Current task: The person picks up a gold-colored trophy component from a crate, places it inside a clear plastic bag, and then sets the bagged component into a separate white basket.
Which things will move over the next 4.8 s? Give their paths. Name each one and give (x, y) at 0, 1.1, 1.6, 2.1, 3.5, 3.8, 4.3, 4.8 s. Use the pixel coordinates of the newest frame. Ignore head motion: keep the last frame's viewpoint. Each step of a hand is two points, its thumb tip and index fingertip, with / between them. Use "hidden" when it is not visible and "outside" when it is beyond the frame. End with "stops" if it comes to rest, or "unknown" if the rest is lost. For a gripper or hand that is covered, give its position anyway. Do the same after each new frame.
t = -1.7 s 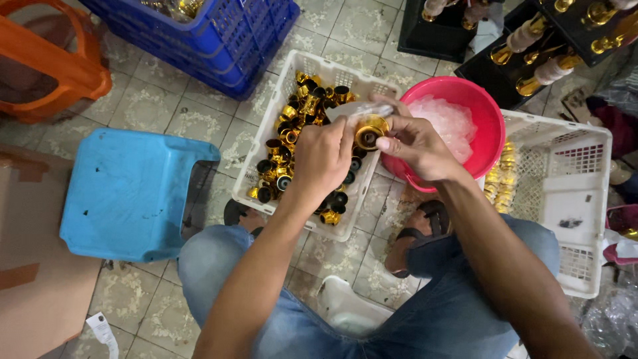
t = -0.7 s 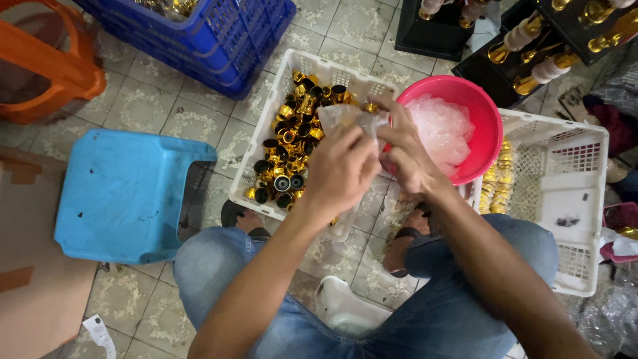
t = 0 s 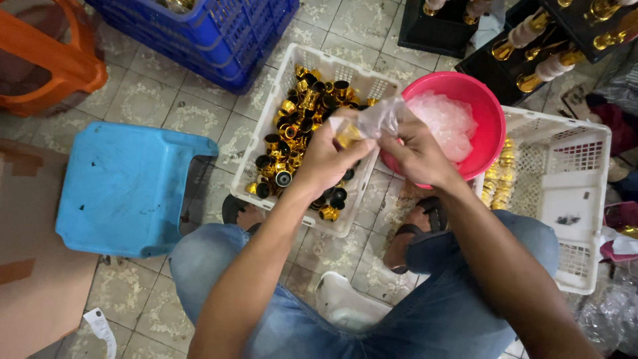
gold trophy component: (348, 135) (353, 124) (365, 120) (375, 131) (572, 232) (530, 222) (535, 212) (523, 199)
clear plastic bag: (371, 122) (355, 128) (365, 118) (374, 130) (571, 232) (529, 222) (535, 212) (522, 199)
left hand: (372, 146)/(369, 124) (353, 139)/(348, 109) (350, 123)/(363, 107) (370, 143)/(367, 128) (318, 129)/(305, 133) (332, 125)/(317, 135) (348, 131)/(338, 129) (344, 134)/(337, 135)
right hand: (369, 131)/(377, 153) (354, 146)/(353, 130) (356, 150)/(362, 117) (353, 151)/(364, 111) (514, 241)/(523, 234) (484, 226)/(488, 233) (494, 219)/(501, 226) (496, 225)/(518, 227)

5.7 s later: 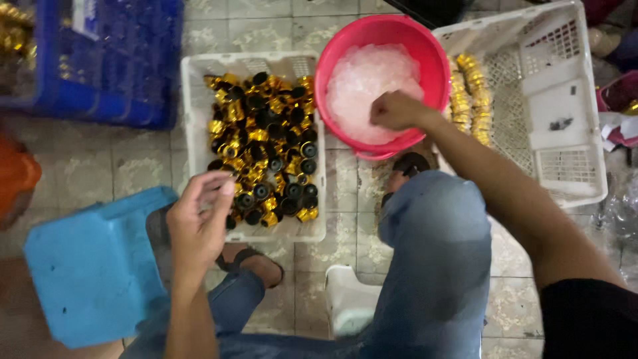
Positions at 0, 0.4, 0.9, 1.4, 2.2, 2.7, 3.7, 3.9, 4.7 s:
clear plastic bag: hidden hidden (310, 145) (236, 173) (164, 189) (147, 166) (192, 149) (188, 145) (216, 149)
gold trophy component: hidden hidden hidden hidden hidden (319, 207) (235, 160) (240, 159) (234, 149)
left hand: (226, 183)/(228, 172) (209, 206)/(215, 191) (295, 229)/(269, 162) (201, 188)/(203, 179) (156, 211)/(122, 192) (157, 182)/(99, 171) (199, 157)/(206, 161) (214, 158)/(224, 156) (226, 179)/(231, 186)
right hand: (366, 120)/(371, 121) (382, 110)/(384, 109) (334, 119)/(328, 124) (271, 157)/(263, 146) (243, 163)/(245, 146) (324, 202)/(312, 194) (257, 165)/(247, 159) (254, 164)/(248, 155) (269, 170)/(243, 158)

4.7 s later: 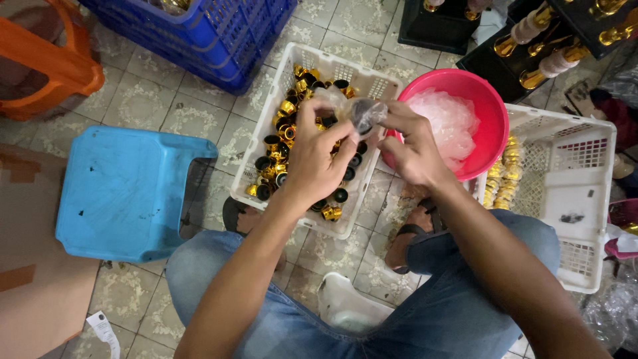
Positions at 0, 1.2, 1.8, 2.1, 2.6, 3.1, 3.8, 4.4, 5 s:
clear plastic bag: (351, 110) (380, 123) (352, 130) (358, 134) (352, 135) (354, 141) (576, 213) (494, 234) (495, 229)
gold trophy component: (365, 116) (358, 140) (347, 125) (355, 134) (351, 135) (354, 142) (576, 212) (494, 234) (495, 229)
left hand: (356, 134)/(350, 143) (370, 160)/(366, 122) (348, 129)/(357, 105) (364, 150)/(366, 110) (343, 141)/(351, 142) (345, 142)/(345, 144) (308, 144)/(309, 146) (339, 128)/(320, 141) (336, 127)/(319, 140)
right hand: (378, 145)/(361, 127) (368, 127)/(388, 85) (357, 147)/(362, 155) (362, 137)/(382, 125) (349, 147)/(361, 116) (352, 159)/(355, 120) (575, 210)/(578, 219) (494, 227)/(499, 236) (498, 227)/(512, 230)

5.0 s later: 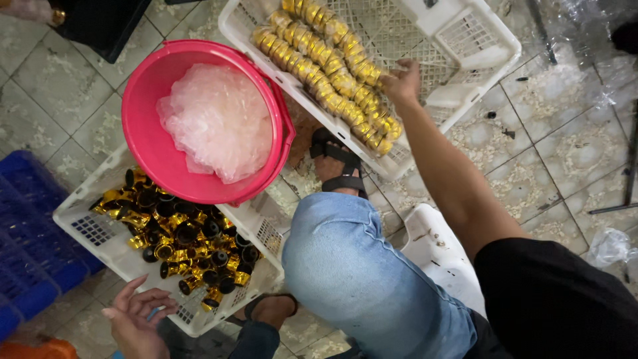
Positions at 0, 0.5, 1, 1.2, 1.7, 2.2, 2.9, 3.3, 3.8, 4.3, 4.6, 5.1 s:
clear plastic bag: (385, 80) (387, 80) (372, 92) (372, 92) hidden hidden hidden hidden hidden hidden hidden hidden
gold trophy component: (385, 80) (387, 80) (372, 92) (372, 92) hidden hidden hidden hidden hidden hidden hidden hidden
clear plastic bag: hidden hidden hidden hidden (181, 127) outside (72, 330) outside outside outside (52, 353) (75, 344)
left hand: (106, 302)/(144, 277) (94, 316)/(127, 289) outside/(91, 339) outside/(96, 343) outside outside/(63, 356) outside outside outside outside outside outside/(100, 339)
right hand: (382, 79)/(397, 61) (397, 82)/(410, 56) (253, 102)/(244, 103) (230, 121)/(208, 108) (168, 126)/(175, 116) outside (35, 282)/(63, 292) (182, 242)/(187, 226) (266, 234)/(254, 223) outside outside outside

